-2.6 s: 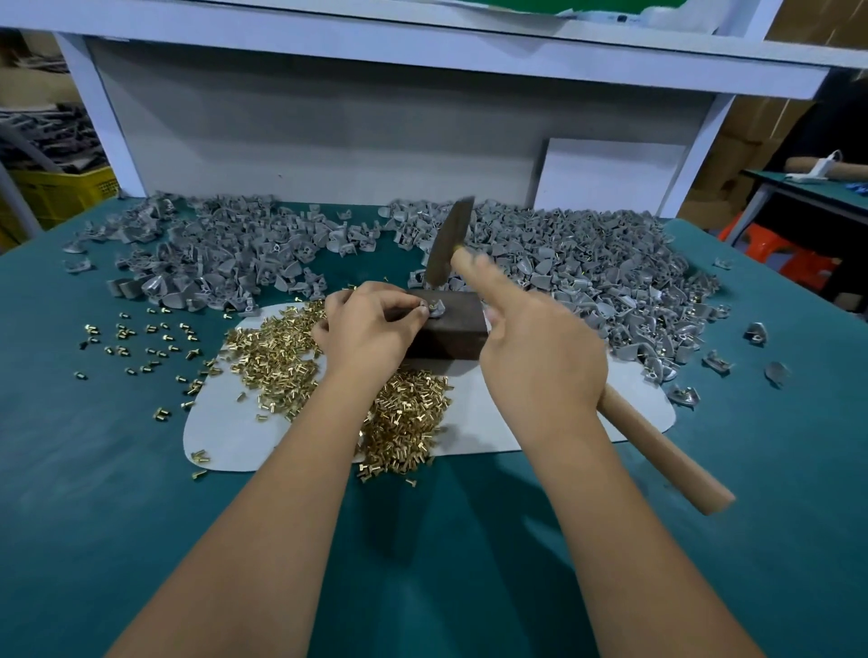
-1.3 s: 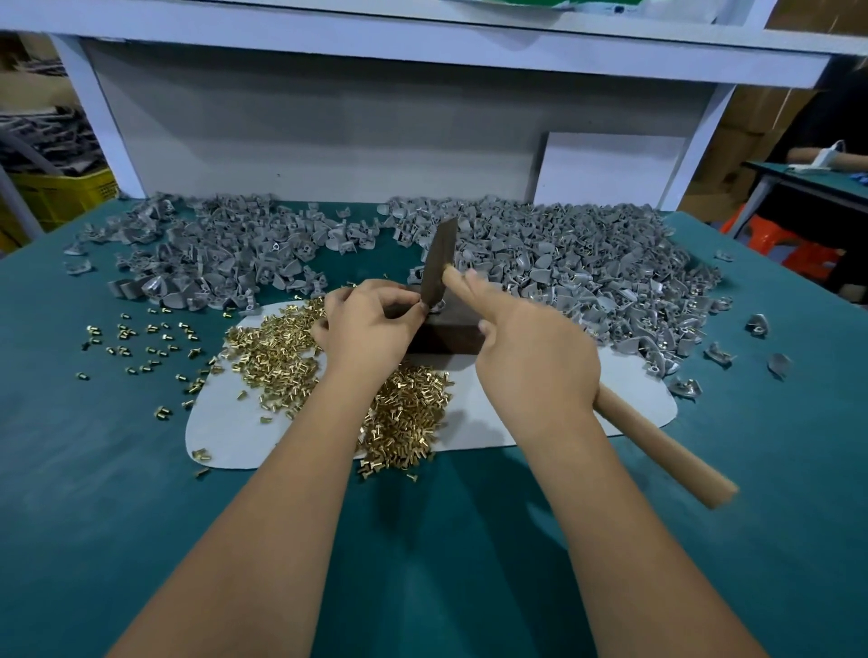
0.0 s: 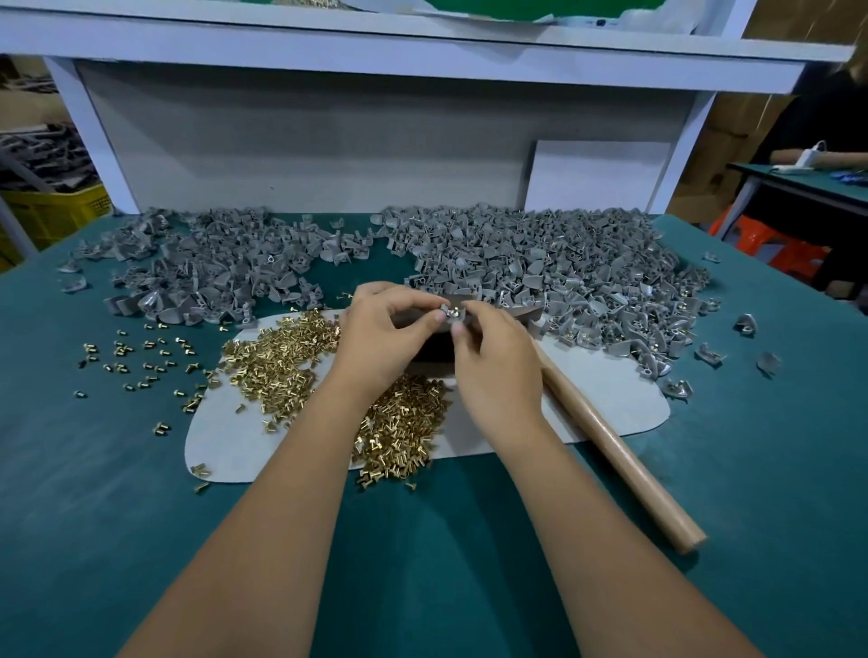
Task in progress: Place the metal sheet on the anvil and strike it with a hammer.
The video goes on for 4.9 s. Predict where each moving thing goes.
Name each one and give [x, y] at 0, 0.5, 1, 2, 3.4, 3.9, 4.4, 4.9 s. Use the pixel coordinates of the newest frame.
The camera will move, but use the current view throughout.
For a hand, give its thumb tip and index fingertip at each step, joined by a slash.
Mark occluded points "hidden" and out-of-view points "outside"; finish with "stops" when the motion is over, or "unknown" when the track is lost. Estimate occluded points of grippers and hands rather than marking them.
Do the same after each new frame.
left hand: [443, 312]/[446, 297] [435, 309]/[435, 290] [357, 293]/[373, 279] [309, 312]/[325, 314] [408, 312]/[419, 300] [415, 301]/[414, 291] [401, 301]/[408, 296] [359, 312]/[377, 281]
right hand: [454, 317]/[458, 298] [485, 245]/[521, 235] [401, 313]/[401, 278] [309, 398]/[322, 386] [444, 308]/[433, 295] [419, 306]/[408, 279] [413, 297]/[408, 292] [441, 297]/[433, 289]

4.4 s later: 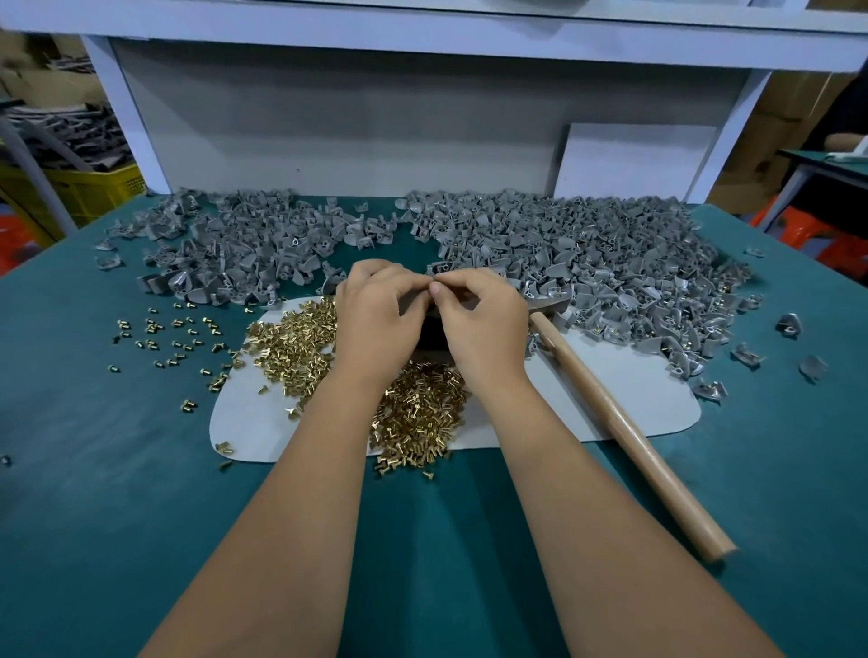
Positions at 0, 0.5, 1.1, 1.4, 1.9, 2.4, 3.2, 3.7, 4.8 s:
small gray metal piece: [433, 279] [430, 296] [438, 293] stops
left hand: [424, 289]/[431, 284] [381, 298]/[400, 268] [426, 296]/[429, 260] [408, 294]/[426, 261] [426, 294]/[429, 288] [432, 297]/[431, 293] stops
right hand: [436, 285]/[431, 280] [465, 286]/[456, 278] [454, 293]/[445, 288] [453, 286]/[445, 285] [447, 292]/[440, 289] [443, 293]/[438, 293] [448, 293]/[436, 296] [444, 289]/[438, 291] [443, 291]/[438, 299]

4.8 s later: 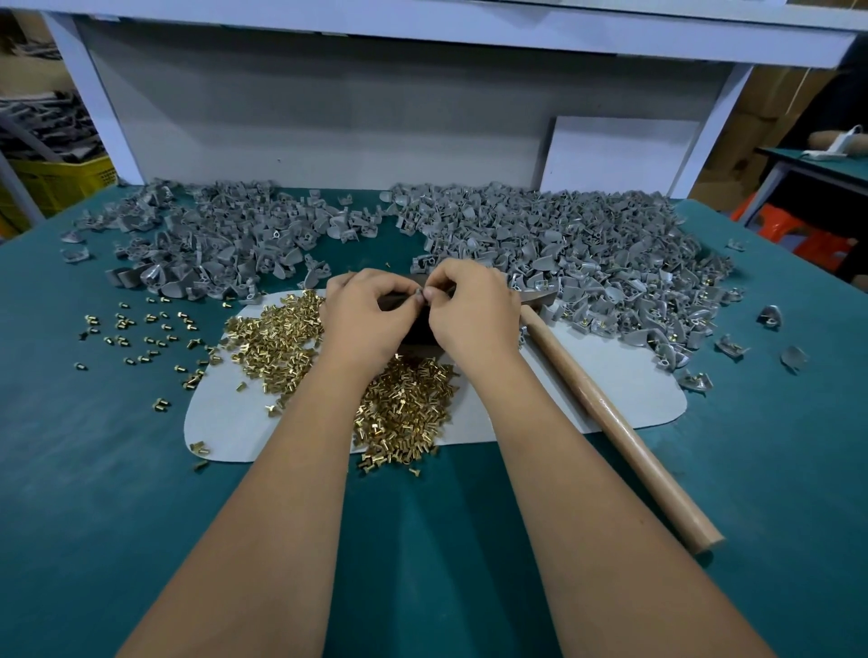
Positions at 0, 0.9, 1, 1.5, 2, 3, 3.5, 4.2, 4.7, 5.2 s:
hammer with wooden handle: [605, 415] [605, 415] [605, 415] [605, 415] [621, 417] [601, 341] [606, 339] [604, 326] [599, 367] [588, 393]
right hand: [429, 284]/[424, 291] [426, 283]/[427, 290] [427, 281]/[427, 289] [430, 280]/[427, 288] [515, 280]/[506, 278] [537, 274]/[536, 269] [511, 273]/[496, 227] [518, 255]/[510, 199] [546, 290]/[537, 292] [437, 273]/[431, 277]

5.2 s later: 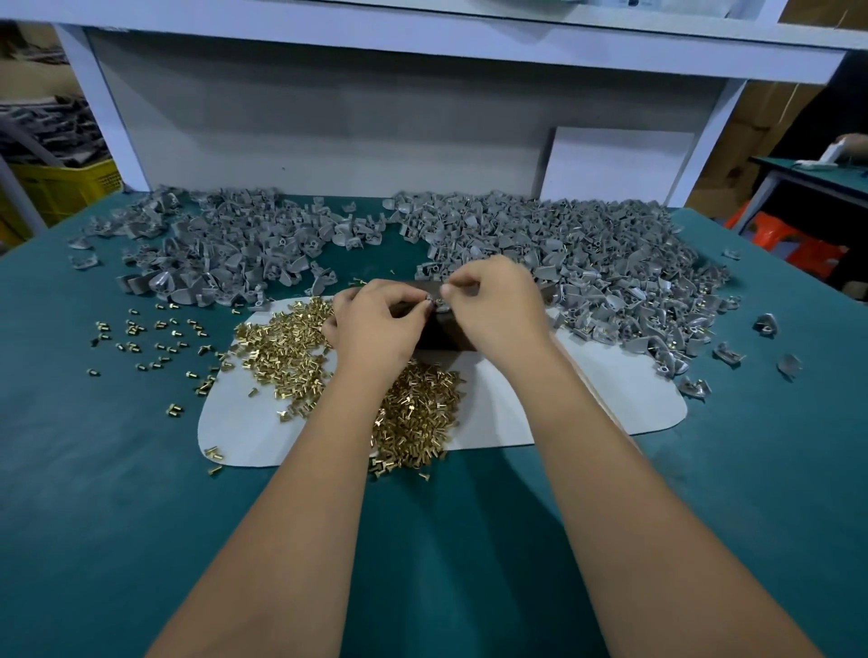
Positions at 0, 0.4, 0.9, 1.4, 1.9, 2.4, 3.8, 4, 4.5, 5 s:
hammer with wooden handle: [594, 396] [594, 396] [594, 396] [594, 396] [599, 404] [600, 356] [592, 354] [584, 370] [604, 380] [599, 393]
right hand: [443, 281]/[437, 285] [441, 291]/[435, 294] [441, 292]/[440, 300] [441, 291]/[438, 299] [543, 335]/[547, 336] [541, 294]/[550, 283] [501, 282]/[476, 221] [497, 309]/[468, 254] [551, 307]/[546, 294] [488, 299]/[492, 270]

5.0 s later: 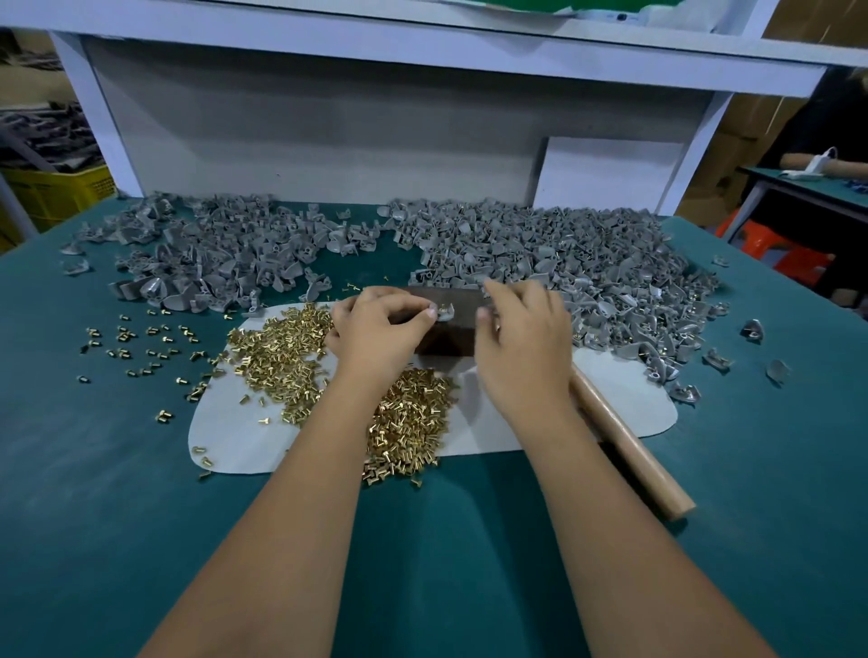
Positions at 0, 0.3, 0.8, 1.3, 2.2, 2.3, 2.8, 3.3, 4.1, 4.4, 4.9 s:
small gray metal piece: hidden hidden hidden hidden hidden [347, 266] [418, 297] [415, 298] [426, 301] stops
left hand: [436, 305]/[437, 309] [436, 307]/[442, 304] [418, 302]/[437, 300] [329, 286]/[349, 272] [332, 269]/[339, 258] [349, 265]/[351, 255] [410, 282]/[422, 294] [388, 279]/[406, 269] [418, 302]/[422, 293] [426, 305]/[431, 294] [427, 307]/[428, 300]
right hand: [481, 305]/[485, 276] [447, 320]/[454, 307] [477, 259]/[514, 215] [394, 332]/[381, 318] [335, 372]/[335, 372] [346, 358]/[344, 359] [451, 300]/[436, 284] [465, 308]/[444, 291] [451, 298]/[441, 292] [441, 293]/[433, 288] [432, 298]/[423, 297]

